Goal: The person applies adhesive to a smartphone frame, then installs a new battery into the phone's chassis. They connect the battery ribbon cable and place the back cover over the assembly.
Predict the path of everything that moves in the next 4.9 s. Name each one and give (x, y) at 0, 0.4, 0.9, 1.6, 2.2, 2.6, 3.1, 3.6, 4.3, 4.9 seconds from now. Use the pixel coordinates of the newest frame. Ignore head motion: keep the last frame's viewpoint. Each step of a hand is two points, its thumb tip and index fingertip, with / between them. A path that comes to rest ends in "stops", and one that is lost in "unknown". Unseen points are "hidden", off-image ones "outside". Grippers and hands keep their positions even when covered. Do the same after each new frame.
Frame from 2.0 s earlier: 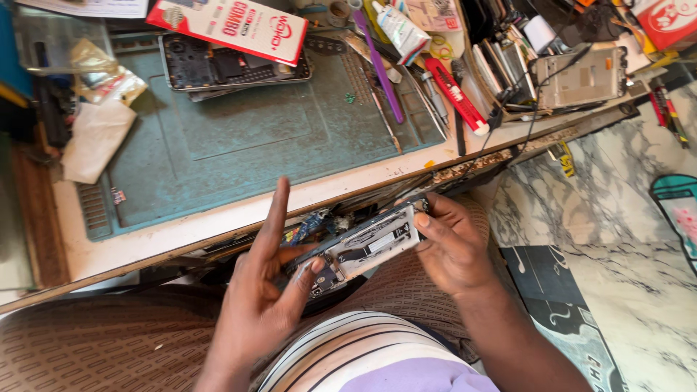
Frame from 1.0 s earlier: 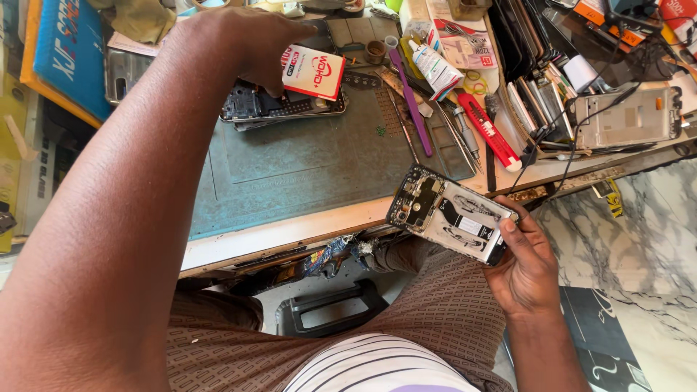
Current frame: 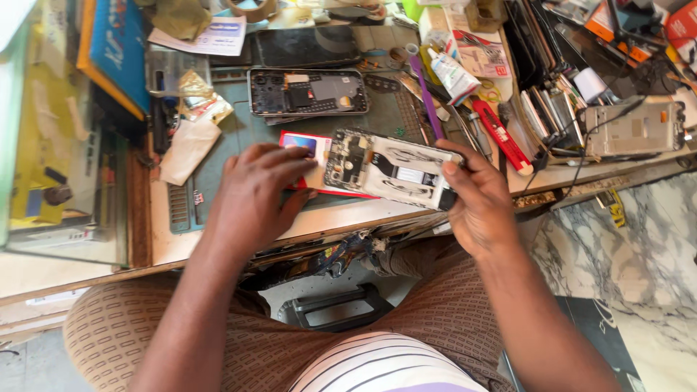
opened smartphone frame with circuit board: (391, 170) (360, 157) (338, 162) (330, 167) stops
left hand: (307, 193)/(311, 158) (304, 194)/(286, 150) (295, 201)/(259, 131) (285, 208)/(253, 143) (293, 205)/(258, 141) (299, 200)/(275, 144) (292, 191)/(277, 149) (271, 169)/(265, 186) (255, 165)/(252, 166) (272, 162)/(262, 177)
right hand: (449, 166)/(441, 146) (411, 147)/(402, 128) (367, 142)/(358, 125) (428, 152)/(431, 122) (540, 158)/(543, 140) (573, 156)/(573, 150) (568, 139)/(571, 132) (526, 141)/(529, 128) (482, 143)/(485, 129) (450, 125)/(451, 113)

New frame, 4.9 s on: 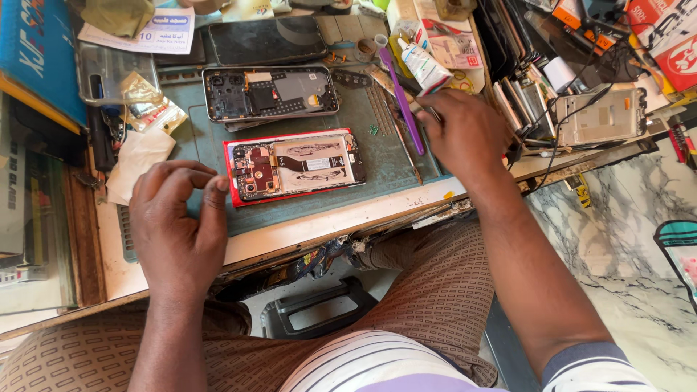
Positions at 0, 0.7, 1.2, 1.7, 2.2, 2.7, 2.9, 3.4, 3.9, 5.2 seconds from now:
tape-wrapped metal pry tool: (397, 93) (439, 119) (448, 117) (336, 157) (318, 161) (311, 164) (309, 164) (309, 163) (311, 161) (316, 178)
left hand: (225, 176)/(215, 193) (239, 191)/(230, 191) (244, 193)/(232, 186) (241, 197)/(232, 183) (246, 199)/(235, 184) (247, 205)/(235, 174) (249, 206)/(232, 168) (251, 203)/(251, 165) (252, 198)/(267, 161) (245, 206)/(261, 165)
right hand: (420, 116)/(421, 103) (462, 149)/(460, 123) (452, 133)/(449, 104) (358, 169)/(319, 146) (333, 171)/(299, 152) (326, 172)/(291, 158) (324, 172)/(292, 160) (331, 169)/(280, 161) (330, 169)/(278, 157) (328, 184)/(287, 165)

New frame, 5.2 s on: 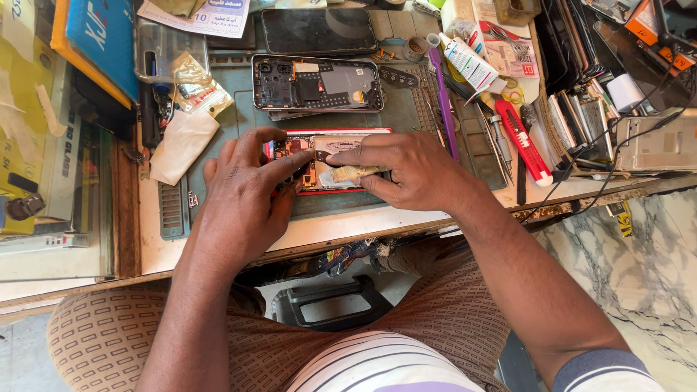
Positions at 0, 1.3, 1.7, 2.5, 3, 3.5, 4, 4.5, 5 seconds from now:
tape-wrapped metal pry tool: (354, 173) (339, 156) (337, 158) (339, 155) (341, 155) (338, 156) (327, 173) (340, 150) (344, 161)
left hand: (286, 193)/(306, 154) (285, 194)/(301, 160) (290, 190)/(301, 160) (287, 191)/(297, 159) (283, 195)/(290, 159) (284, 193)/(292, 162) (285, 191)/(292, 157) (283, 195)/(292, 160) (285, 191)/(298, 158)
right hand: (369, 181)/(331, 157) (338, 169)/(317, 146) (334, 169)/(312, 148) (327, 168)/(314, 149) (333, 168)/(317, 151) (339, 167)/(308, 154) (348, 162)/(311, 155) (333, 152)/(309, 146) (353, 160)/(312, 152)

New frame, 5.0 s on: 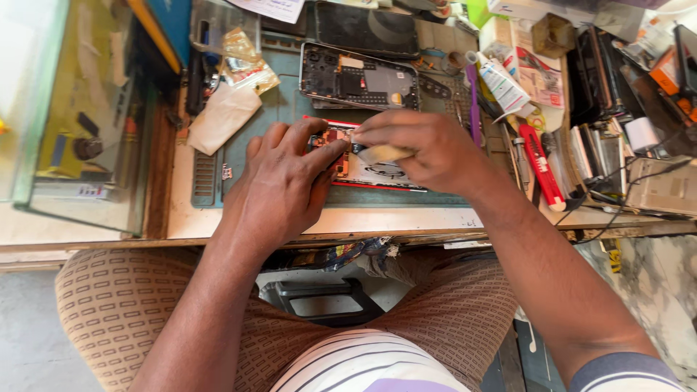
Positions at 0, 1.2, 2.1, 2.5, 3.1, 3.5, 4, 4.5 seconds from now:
tape-wrapped metal pry tool: (387, 154) (383, 189) (383, 185) (386, 186) (377, 193) (379, 190) (374, 191) (377, 185)
left hand: (326, 173)/(345, 143) (323, 177)/(347, 143) (342, 187)/(346, 140) (339, 198)/(344, 141) (345, 233)/(345, 140) (347, 235)/(349, 140) (348, 242)/(344, 145) (341, 226)/(350, 141)
right hand: (395, 154)/(359, 139) (391, 173)/(365, 146) (396, 170)/(364, 148) (399, 170)/(361, 148) (386, 173)/(371, 155) (387, 164)/(364, 148) (385, 169)/(366, 154) (390, 165)/(360, 151)

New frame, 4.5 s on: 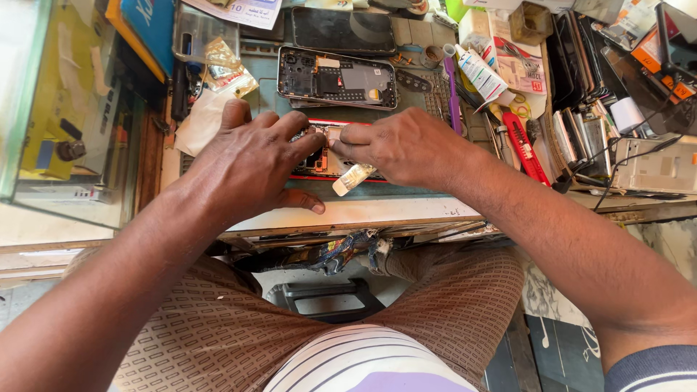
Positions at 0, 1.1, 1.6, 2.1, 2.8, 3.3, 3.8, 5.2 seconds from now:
tape-wrapped metal pry tool: (354, 177) (368, 173) (376, 182) (368, 181) (364, 179) (362, 182) (362, 177) (358, 178)
left hand: (318, 218)/(324, 137) (305, 242)/(323, 137) (308, 245)/(324, 136) (305, 242)/(324, 140) (311, 240)/(321, 140) (312, 238)/(323, 138) (320, 215)/(325, 138) (321, 141)/(309, 141)
right hand: (365, 156)/(335, 145) (378, 153)/(340, 147) (391, 162)/(346, 151) (371, 154)/(336, 146) (375, 160)/(336, 147) (367, 157)/(341, 145) (368, 148)/(338, 147) (371, 154)/(339, 154)

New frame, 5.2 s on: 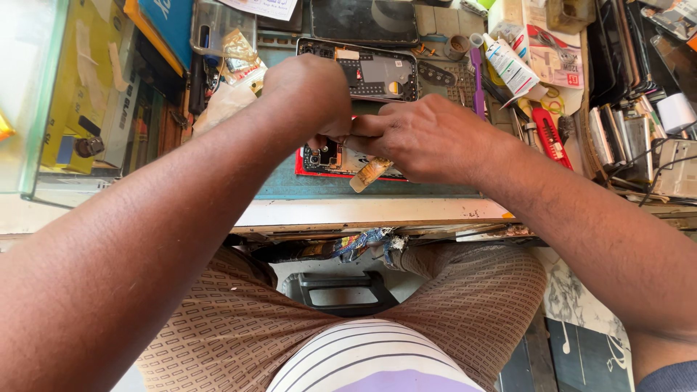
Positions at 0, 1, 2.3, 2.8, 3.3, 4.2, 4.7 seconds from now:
tape-wrapped metal pry tool: (371, 173) (376, 164) (380, 168) (431, 130) (398, 180) (377, 183) (363, 175)
left hand: (335, 132)/(322, 133) (333, 134)/(325, 139) (345, 189)/(339, 135) (348, 215)/(333, 134) (348, 206)/(334, 132) stops
right hand: (385, 149)/(352, 148) (405, 152)/(352, 144) (388, 164)/(346, 142) (423, 130)/(395, 120) (423, 172)/(374, 158) (397, 178)/(359, 152) (378, 187)/(356, 147)

